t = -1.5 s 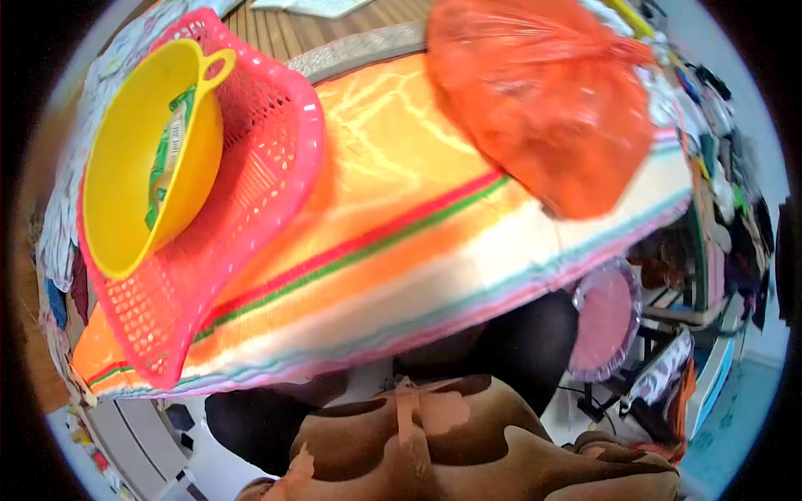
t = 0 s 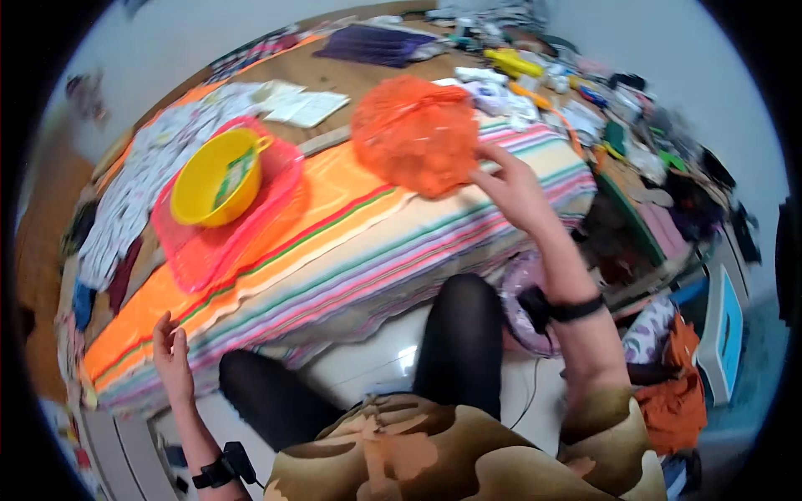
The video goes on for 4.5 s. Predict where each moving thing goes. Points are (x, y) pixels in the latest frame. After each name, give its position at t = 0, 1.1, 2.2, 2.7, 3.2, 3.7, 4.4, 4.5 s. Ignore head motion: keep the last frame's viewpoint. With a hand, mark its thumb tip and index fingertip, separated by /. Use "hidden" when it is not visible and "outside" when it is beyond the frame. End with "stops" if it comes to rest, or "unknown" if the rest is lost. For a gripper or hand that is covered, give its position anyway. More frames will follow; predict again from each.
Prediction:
orange plastic bag of garlic: (416, 135) (379, 220) (349, 372) (339, 378) (336, 379) (354, 370) (340, 374) (340, 384)
left hand: (178, 332)/(173, 319) (279, 303)/(241, 252) (340, 355)/(332, 342) (341, 362)/(333, 345) (314, 361)/(322, 342) (334, 367)/(327, 342) (330, 367)/(327, 357) (302, 355)/(303, 349)
right hand: (471, 175)/(474, 152) (374, 129)/(381, 137) (368, 323)/(373, 300) (375, 299)/(379, 304) (356, 370)/(350, 343) (413, 337)/(409, 321) (430, 383)/(438, 366) (455, 397)/(464, 377)

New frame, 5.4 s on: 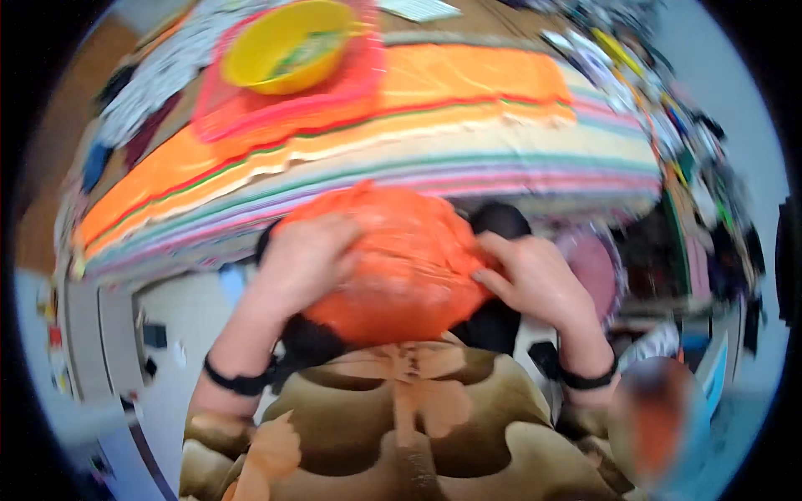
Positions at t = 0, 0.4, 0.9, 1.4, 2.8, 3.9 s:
pink lined waste bin: (589, 269) (589, 269) (589, 269) (589, 269) (566, 265) (578, 259)
garlic bulb with stem: hidden hidden hidden (391, 274) (394, 276) (369, 288)
left hand: (357, 257)/(362, 231) (286, 300)/(286, 291) (306, 270)/(314, 240) (341, 310)/(327, 233) (370, 278)/(381, 264) (372, 258)/(380, 263)
right hand: (486, 272)/(490, 258) (501, 253)/(510, 262) (438, 292)/(434, 278) (475, 342)/(476, 337) (582, 311)/(577, 310) (540, 250)/(527, 222)

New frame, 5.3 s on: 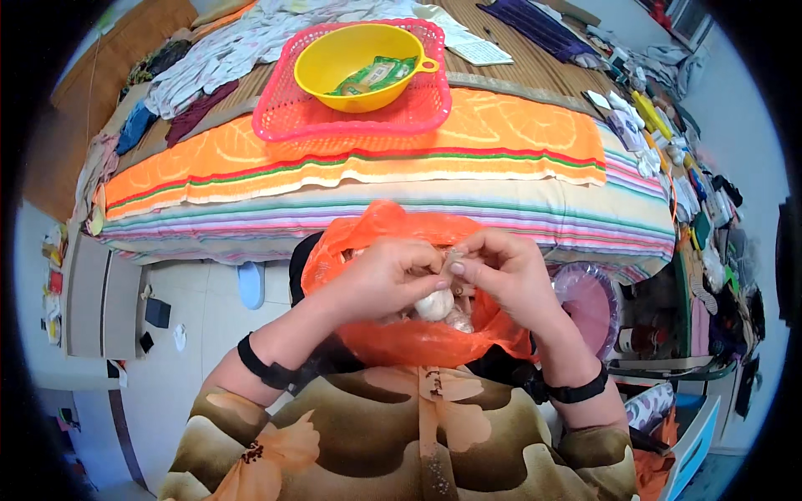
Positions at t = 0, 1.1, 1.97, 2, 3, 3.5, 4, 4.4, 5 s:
yellow plastic bowl: (358, 66) (359, 40) (513, 228) (514, 225) (495, 216) (499, 212) (498, 212) (495, 205) (498, 191)
green seasoning packet: (373, 76) (376, 54) (499, 263) (501, 260) (519, 196) (499, 233) (504, 219) (488, 232) (484, 240)
left hand: (443, 284)/(440, 278) (333, 103)/(339, 92) (417, 269)/(444, 247) (417, 266)/(443, 245) (409, 262)/(431, 250) (415, 266)/(427, 255) (416, 258)/(448, 239) (418, 265)/(463, 238) (415, 264)/(451, 242)
right hand: (458, 263)/(455, 260) (520, 267)/(513, 250) (522, 259)/(527, 237) (526, 254)/(531, 235) (551, 204)/(562, 195) (530, 226)/(541, 213) (537, 204)/(542, 201) (522, 206)/(512, 209) (515, 237)/(513, 226)

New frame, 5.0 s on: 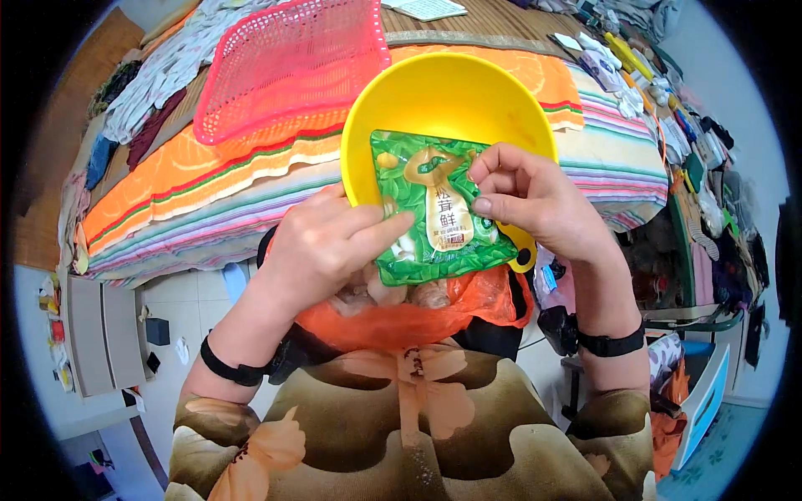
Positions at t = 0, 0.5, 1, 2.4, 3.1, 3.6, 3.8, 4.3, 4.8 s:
yellow plastic bowl: (447, 150) (425, 164) (437, 178) (437, 190) (457, 209) (473, 237) (439, 216) (341, 137) (402, 147)
green seasoning packet: (439, 208) (498, 140) (570, 136) (479, 149) (444, 229) (441, 237) (490, 157) (531, 56) (531, 56)
left hand: (370, 245)/(402, 216) (372, 236)/(405, 167) (379, 259)/(410, 227) (390, 260)/(398, 215) (389, 191)/(396, 185) (397, 200)/(403, 194) (372, 205)/(368, 196) (209, 172)/(243, 163) (354, 236)/(348, 197)
right hand: (475, 199)/(473, 187) (525, 144)/(520, 127) (558, 121)/(523, 118) (542, 148)/(539, 133) (479, 177)/(467, 167) (461, 213)/(458, 188) (532, 138)/(528, 135) (531, 154)/(520, 141) (408, 296)/(393, 290)

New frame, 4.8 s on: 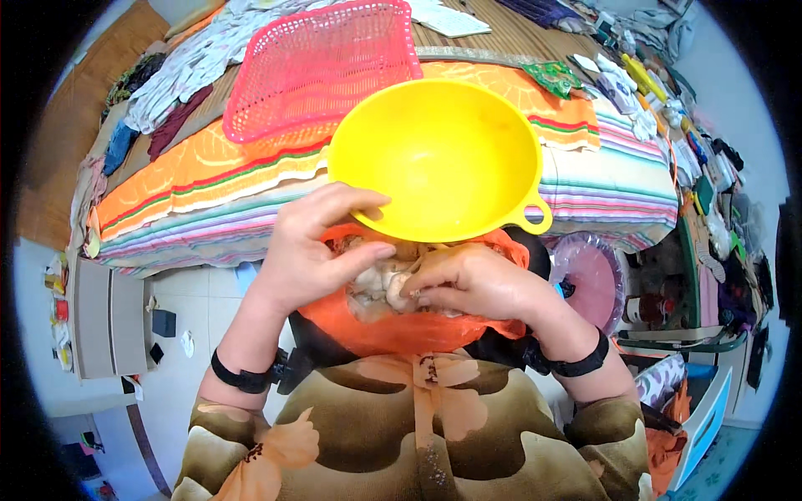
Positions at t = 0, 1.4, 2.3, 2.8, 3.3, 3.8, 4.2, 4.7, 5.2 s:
yellow plastic bowl: (435, 159) (464, 150) (489, 104) (514, 78) (486, 68) stops
pink perforated basket: (323, 71) (323, 71) (323, 71) (311, 60) (323, 86) (322, 79) stops
garlic bulb with stem: (403, 292) (427, 269) (394, 274) (394, 274) (394, 274) (394, 274) (391, 274) (399, 292) (412, 282)
left hand: (381, 241)/(379, 203) (401, 207)/(419, 184) (423, 182)/(449, 136) (279, 113)/(270, 94) (272, 160)/(269, 147) (304, 162)/(299, 131) (388, 259)/(393, 247) (412, 285)/(415, 276) (414, 282)/(412, 275)
right hand: (427, 302)/(413, 296) (477, 243)/(463, 246) (466, 243)/(463, 201) (545, 143)/(546, 136) (515, 118)/(515, 77) (471, 263)/(464, 247) (459, 254)/(457, 240) (418, 290)/(414, 275) (434, 271)/(432, 267)

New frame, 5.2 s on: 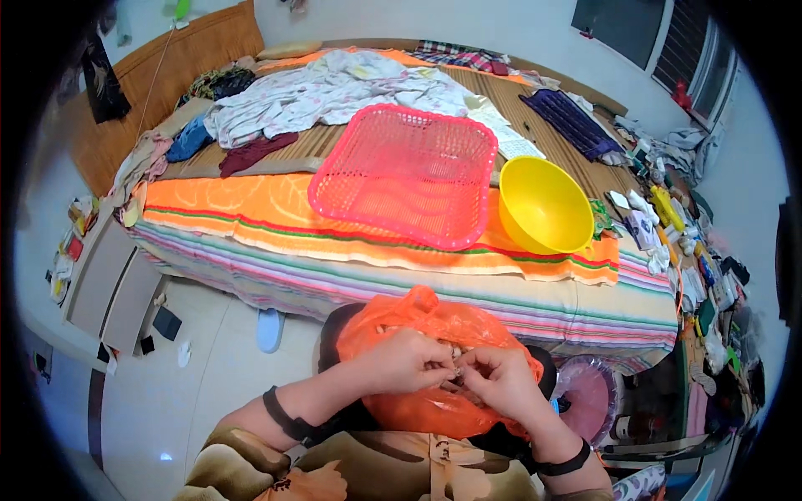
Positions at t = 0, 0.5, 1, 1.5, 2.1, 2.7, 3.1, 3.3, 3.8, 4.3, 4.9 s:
garlic bulb with stem: (454, 373) hidden hidden hidden hidden (440, 371) (433, 373) (465, 356) (462, 370) (457, 369) (443, 374)
left hand: (448, 375)/(447, 368) (439, 372)/(439, 361) (431, 370)/(433, 363) (437, 372)/(435, 368) (440, 371)/(427, 366) (429, 379)/(416, 381) (422, 377)/(413, 378) (415, 364)/(412, 371) (457, 355)/(446, 352) (455, 351)/(446, 354) (449, 350)/(443, 348)
right hand: (464, 369)/(462, 365) (446, 365)/(446, 366) (443, 371)/(447, 370) (443, 368)/(446, 369) (447, 367)/(450, 367) (463, 355)/(463, 355) (461, 345)/(454, 347) (503, 321)/(495, 330) (490, 331)/(480, 337) (468, 351)/(473, 349) (458, 357)/(462, 353)

